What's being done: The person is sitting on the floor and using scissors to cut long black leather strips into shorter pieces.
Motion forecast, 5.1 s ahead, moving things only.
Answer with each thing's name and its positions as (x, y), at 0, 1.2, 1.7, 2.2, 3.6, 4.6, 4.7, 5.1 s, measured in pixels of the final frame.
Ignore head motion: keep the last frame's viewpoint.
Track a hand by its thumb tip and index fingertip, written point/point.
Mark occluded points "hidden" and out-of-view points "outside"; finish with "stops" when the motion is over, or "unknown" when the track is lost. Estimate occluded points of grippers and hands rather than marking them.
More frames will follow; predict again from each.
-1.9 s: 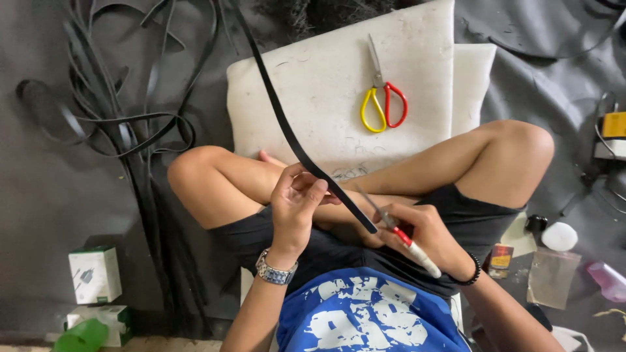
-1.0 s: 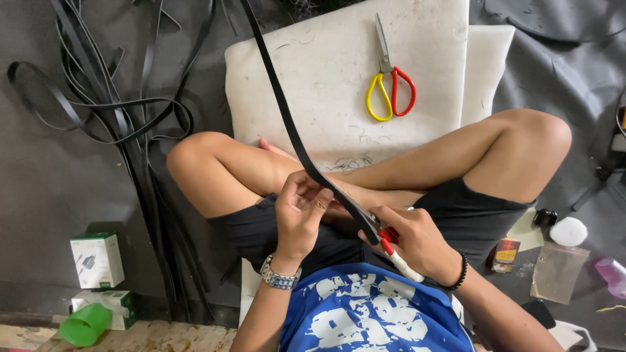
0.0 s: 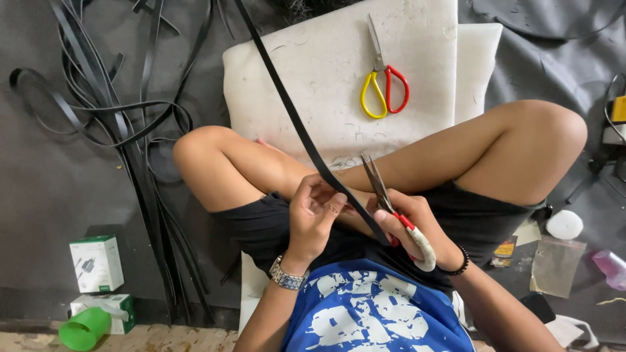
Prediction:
long black leather strip: (303, 134) (288, 142) (295, 141) (308, 142) (293, 152) (304, 153) (308, 153) (293, 155)
scissors with red and white handles: (397, 217) (380, 228) (384, 231) (387, 231) (382, 231) (392, 225) (395, 217) (398, 219)
left hand: (343, 194)/(336, 180) (329, 191)/(322, 183) (335, 192)/(326, 183) (345, 200)/(338, 188) (333, 194)/(324, 188) (345, 200)/(336, 193) (349, 201)/(340, 191) (316, 184)/(310, 169)
right hand: (374, 215)/(379, 226) (369, 222)/(378, 220) (374, 226)/(384, 223) (376, 226)/(388, 223) (369, 226)/(381, 221) (374, 220)/(377, 215) (374, 215)/(373, 215) (371, 224)/(381, 230)

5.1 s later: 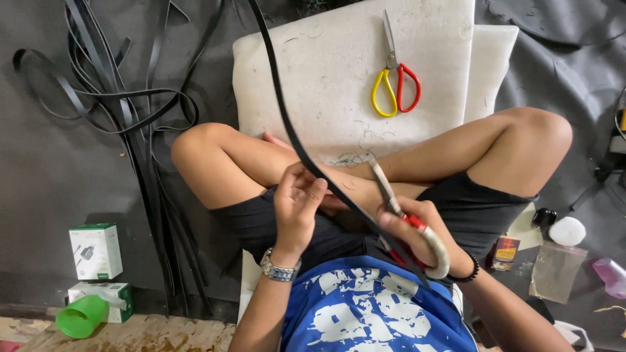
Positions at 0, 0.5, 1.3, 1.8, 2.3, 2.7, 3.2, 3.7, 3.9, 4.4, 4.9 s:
long black leather strip: (300, 152) (312, 157) (323, 158) (301, 157) (307, 159) (309, 160) (315, 161) (328, 163) (323, 165) (306, 164) (302, 166)
scissors with red and white handles: (405, 219) (390, 230) (396, 222) (402, 222) (387, 222) (389, 224) (389, 224) (396, 221) (398, 226) (391, 222) (386, 222)
left hand: (323, 182)/(317, 166) (339, 187)/(329, 176) (351, 196)/(344, 183) (332, 180)/(323, 168) (339, 182)/(330, 171) (339, 186)/(330, 174) (346, 192)/(339, 180) (354, 194)/(343, 177) (332, 183)/(324, 165) (335, 184)/(323, 171) (330, 186)/(321, 173)
right hand: (377, 223)/(387, 229) (377, 226)/(385, 218) (374, 221)/(381, 221) (384, 217)/(386, 198) (376, 216)/(383, 212) (376, 216)/(386, 214) (376, 216)/(386, 214) (374, 219)/(381, 222) (377, 220)/(381, 221) (376, 218)/(382, 209) (374, 216)/(381, 212)

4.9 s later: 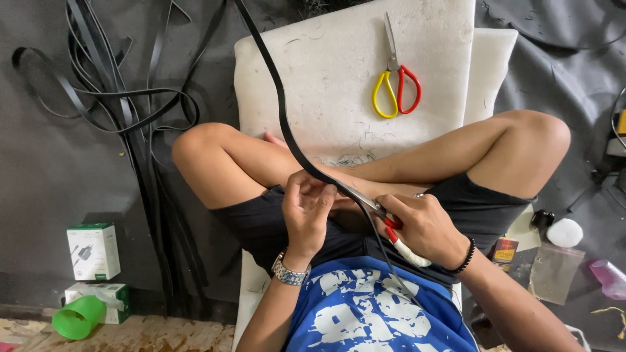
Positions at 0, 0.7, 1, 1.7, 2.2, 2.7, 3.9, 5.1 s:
long black leather strip: (305, 164) (311, 163) (298, 161) (319, 164) (311, 163) (309, 162) (321, 161) (309, 154)
scissors with red and white handles: (388, 222) (388, 220) (404, 215) (402, 221) (408, 217) (394, 229) (394, 227) (388, 228)
left hand: (333, 185)/(324, 172) (335, 187)/(325, 173) (311, 170)/(297, 154) (346, 187)/(331, 169) (323, 178)/(319, 167) (328, 179)/(324, 173) (346, 194)/(344, 186) (332, 180)/(325, 169)

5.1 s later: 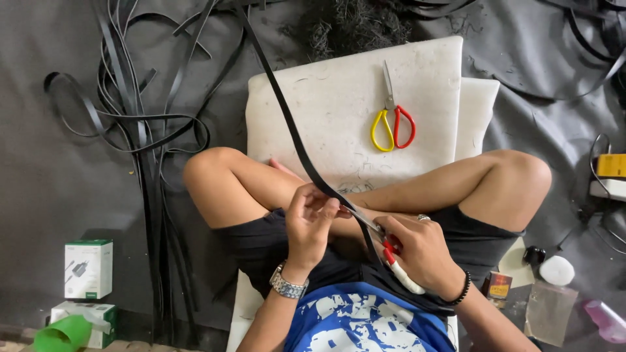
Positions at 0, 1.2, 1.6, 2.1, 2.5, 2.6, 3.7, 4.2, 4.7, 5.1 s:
long black leather strip: (313, 174) (328, 184) (309, 183) (321, 186) (319, 188) (319, 188) (319, 188) (327, 194) (334, 196) (335, 198)
scissors with red and white handles: (386, 246) (397, 240) (401, 232) (386, 249) (384, 250) (384, 250) (404, 240) (387, 249) (387, 249) (395, 246)
left hand: (334, 199)/(328, 189) (350, 215)/(345, 205) (325, 198)/(320, 185) (341, 206)/(334, 200) (337, 209)/(332, 201) (337, 209)/(332, 201) (322, 194)/(319, 184) (341, 207)/(335, 199) (346, 213)/(342, 207) (349, 217)/(346, 211)
right hand: (375, 244)/(379, 230) (376, 238)/(378, 239) (381, 234)/(384, 240) (372, 243)/(381, 238) (375, 243)/(384, 241) (375, 244)/(384, 241) (381, 238)/(386, 245) (375, 245)/(378, 233) (376, 244)/(383, 237) (379, 239)/(382, 236)

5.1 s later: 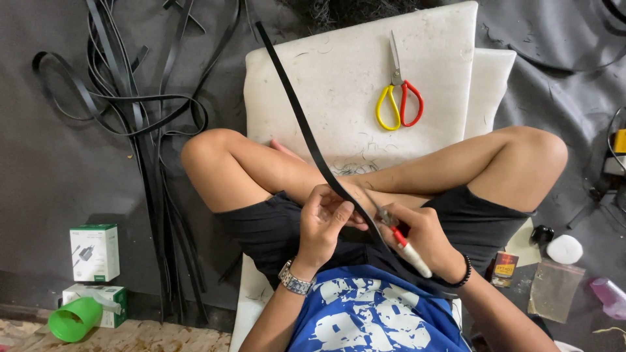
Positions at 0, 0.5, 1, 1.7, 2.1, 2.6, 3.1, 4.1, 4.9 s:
long black leather strip: (335, 184) (329, 186) (330, 183) (335, 187) (339, 190) (339, 187) (339, 183) (349, 197) (349, 197)
scissors with red and white handles: (396, 233) (402, 237) (387, 235) (389, 233) (401, 228) (408, 222) (384, 227) (397, 221) (385, 232)
left hand: (349, 203)/(346, 197) (319, 181)/(318, 170) (331, 187)/(328, 179) (340, 196)/(338, 188) (343, 200)/(341, 189) (329, 180)/(323, 164) (332, 183)/(327, 173) (342, 195)/(337, 185) (335, 191)/(331, 183)
right hand: (380, 226)/(382, 223) (377, 232)/(383, 236) (374, 232)/(376, 218) (377, 228)/(383, 223) (380, 226)/(385, 229) (382, 218)/(388, 222) (371, 223)/(374, 208) (373, 218)/(379, 218) (372, 229)/(377, 217)

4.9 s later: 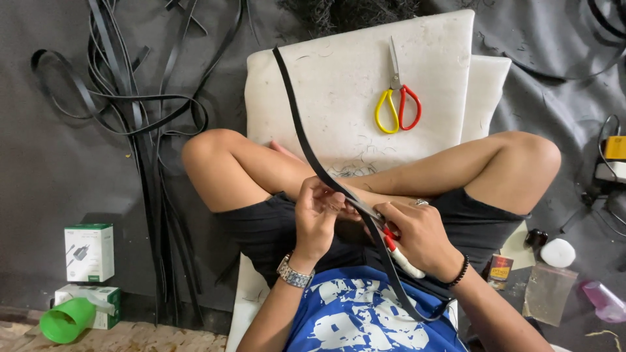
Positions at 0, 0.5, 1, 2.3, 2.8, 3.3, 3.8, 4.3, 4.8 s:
long black leather strip: (352, 198) (354, 203) (359, 204) (360, 209) (364, 212) (366, 213) (350, 196) (365, 205) (372, 213)
scissors with red and white handles: (387, 234) (387, 232) (400, 223) (390, 236) (391, 234) (395, 229) (417, 244) (414, 235) (404, 237)
left hand: (339, 192)/(334, 185) (342, 195)/(338, 188) (348, 199)/(344, 189) (342, 194)/(328, 178) (346, 199)/(334, 181) (349, 196)/(335, 178) (288, 161)/(266, 140) (334, 186)/(320, 162) (354, 197)/(339, 171)
right hand: (374, 230)/(379, 218) (377, 227)/(382, 220) (380, 217)/(378, 221) (379, 230)/(384, 223) (380, 229)/(384, 221) (382, 224)/(381, 216) (401, 249)/(399, 256) (394, 239)/(405, 243) (385, 235)/(389, 227)

